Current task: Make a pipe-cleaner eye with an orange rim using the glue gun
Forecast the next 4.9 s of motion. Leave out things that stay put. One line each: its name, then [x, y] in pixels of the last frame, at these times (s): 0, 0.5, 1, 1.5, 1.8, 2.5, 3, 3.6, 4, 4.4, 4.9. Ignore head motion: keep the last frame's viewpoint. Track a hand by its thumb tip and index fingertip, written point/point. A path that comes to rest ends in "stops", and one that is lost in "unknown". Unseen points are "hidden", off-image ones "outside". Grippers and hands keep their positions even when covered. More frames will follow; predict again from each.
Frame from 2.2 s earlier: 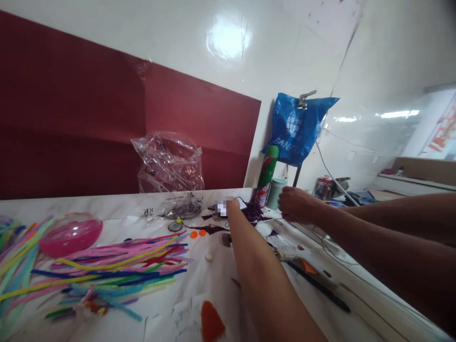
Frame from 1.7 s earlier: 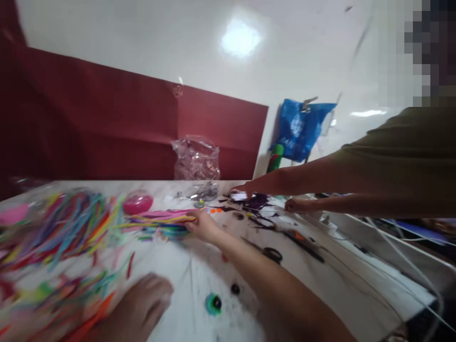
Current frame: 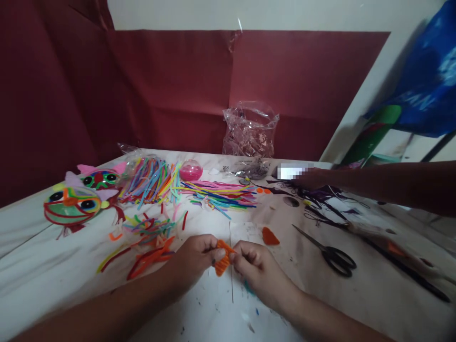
orange pipe-cleaner triangle: [223, 258] [260, 211] [272, 215] stops
pink and yellow pipe-cleaner clump: [206, 203] [206, 203] [210, 204] [212, 237] [220, 243] [221, 257] [222, 270] [221, 169] hidden hidden hidden
left hand: [226, 252]/[221, 256] [219, 251]/[218, 257] [216, 257]/[216, 263] [211, 241]/[211, 239] [222, 243]/[218, 249] [219, 246]/[212, 263] [222, 254]/[213, 273] [213, 259]/[216, 260] [219, 276]/[219, 284] [160, 227]/[160, 235] [150, 232]/[151, 227]
right hand: [225, 253]/[237, 270] [265, 213]/[268, 228] [213, 210]/[211, 209] [222, 244]/[218, 245] [231, 241]/[228, 248] [225, 254]/[227, 265] [221, 251]/[227, 264] [222, 161]/[226, 172] [218, 257]/[218, 265] [282, 247]/[279, 252] [290, 249]/[287, 252]

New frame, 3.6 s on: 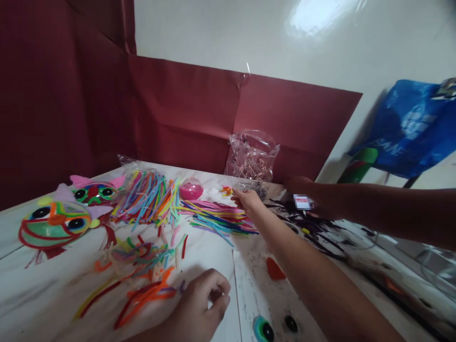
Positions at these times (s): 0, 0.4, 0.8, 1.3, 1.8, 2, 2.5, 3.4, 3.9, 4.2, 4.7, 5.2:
orange pipe-cleaner triangle: [275, 270] [275, 270] [275, 270] [275, 270] [275, 270] [270, 262] [295, 273] stops
torn white paper sheet with writing: [264, 304] [264, 304] [264, 304] [264, 304] [264, 304] [264, 304] [276, 310] [269, 314] [249, 251] [258, 238] [294, 237] [315, 220]
green and blue pipe-cleaner eye: [264, 331] [264, 331] [264, 331] [264, 331] [264, 331] [264, 331] [266, 328] [254, 324] [266, 277] [272, 253] [283, 211] [312, 191]
black plastic eye bead: [291, 324] [291, 324] [291, 324] [291, 324] [291, 324] [291, 324] [291, 324] [294, 323] [246, 271] [211, 257] stops
bunch of colorful pipe-cleaner scraps: [142, 271] [142, 271] [142, 271] [154, 260] [149, 252] stops
left hand: [223, 300]/[227, 301] [232, 322]/[232, 335] [169, 258]/[167, 267] [152, 261]/[152, 254] outside outside outside/[276, 329] [249, 307]/[242, 280] [231, 243]/[245, 221] [253, 223]/[269, 215] [289, 265]/[292, 239] outside/[292, 335]
right hand: [230, 185]/[234, 196] [233, 299]/[233, 309] [300, 287]/[294, 292] [307, 290]/[301, 291] unknown

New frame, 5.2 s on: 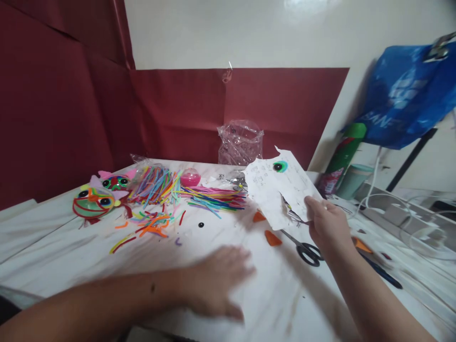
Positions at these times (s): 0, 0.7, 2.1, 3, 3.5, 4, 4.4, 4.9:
torn white paper sheet with writing: [281, 190] [275, 196] [236, 255] [227, 246] stops
green and blue pipe-cleaner eye: [280, 166] [271, 174] [238, 233] [230, 233] [232, 241] stops
short cream pipe cleaner: hidden hidden hidden hidden hidden [303, 210] [236, 228] [237, 237]
left hand: [241, 304]/[248, 265] [228, 298]/[232, 257] [230, 296]/[236, 257] [228, 271]/[230, 250] unknown
right hand: [304, 198]/[310, 202] [295, 202]/[306, 214] [246, 245]/[241, 232] [229, 260]/[227, 241] [302, 234]/[296, 234] [313, 215]/[305, 215] [239, 245]/[234, 248] [248, 243]/[237, 244]

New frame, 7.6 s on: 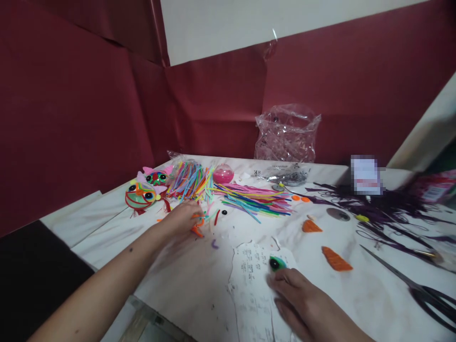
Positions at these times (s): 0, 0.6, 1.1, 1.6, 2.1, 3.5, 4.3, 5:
short cream pipe cleaner: hidden [289, 251] [285, 245] [289, 255] [291, 260] [287, 275] [235, 240] [231, 233]
bunch of colorful pipe-cleaner scraps: [199, 222] [190, 215] [198, 218] [198, 218] [198, 218] [181, 219] stops
left hand: [196, 219]/[199, 223] [207, 223]/[210, 222] unknown
right hand: [282, 301]/[269, 297] [303, 256]/[295, 258] [295, 252]/[292, 259] [291, 256]/[294, 273] [297, 253]/[295, 266] [287, 274]/[291, 290] [234, 239]/[244, 250] [225, 233]/[230, 236]

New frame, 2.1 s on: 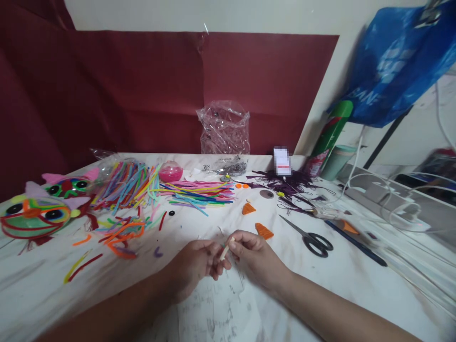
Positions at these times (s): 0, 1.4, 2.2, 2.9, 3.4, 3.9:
short cream pipe cleaner: [225, 250] [225, 264] [176, 246] [175, 238] [183, 239] [191, 236]
bunch of colorful pipe-cleaner scraps: [120, 235] [91, 243] [102, 243] [98, 245] [115, 242] [105, 246]
left hand: [225, 248]/[224, 261] [159, 240]/[161, 242] [105, 225]/[114, 223] [108, 231]/[114, 236] [130, 235]/[121, 243] [127, 229]/[124, 238]
right hand: [228, 242]/[229, 254] [224, 264]/[230, 276] [174, 245]/[186, 253] [167, 240]/[175, 241] [176, 238]/[187, 242] [183, 237]/[191, 241]

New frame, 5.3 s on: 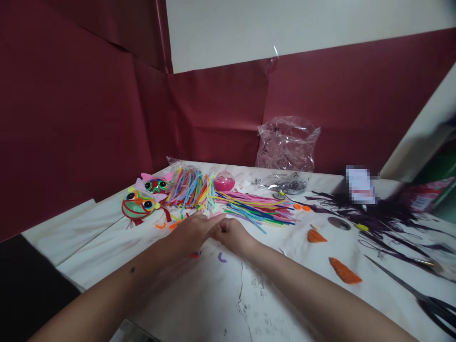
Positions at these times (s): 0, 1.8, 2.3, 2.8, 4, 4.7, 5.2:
short cream pipe cleaner: hidden hidden hidden hidden [309, 255] [297, 269] [302, 278]
short green and blue pipe-cleaner pieces: hidden hidden hidden hidden [242, 227] [257, 238] [257, 238]
bunch of colorful pipe-cleaner scraps: [189, 231] [184, 246] [185, 249] [193, 250] [211, 246] stops
left hand: [208, 232]/[219, 218] [166, 219]/[166, 220] [171, 217]/[172, 218] [195, 267]/[201, 267] [237, 231]/[233, 233] [272, 289]/[278, 289] [277, 290]/[280, 299]

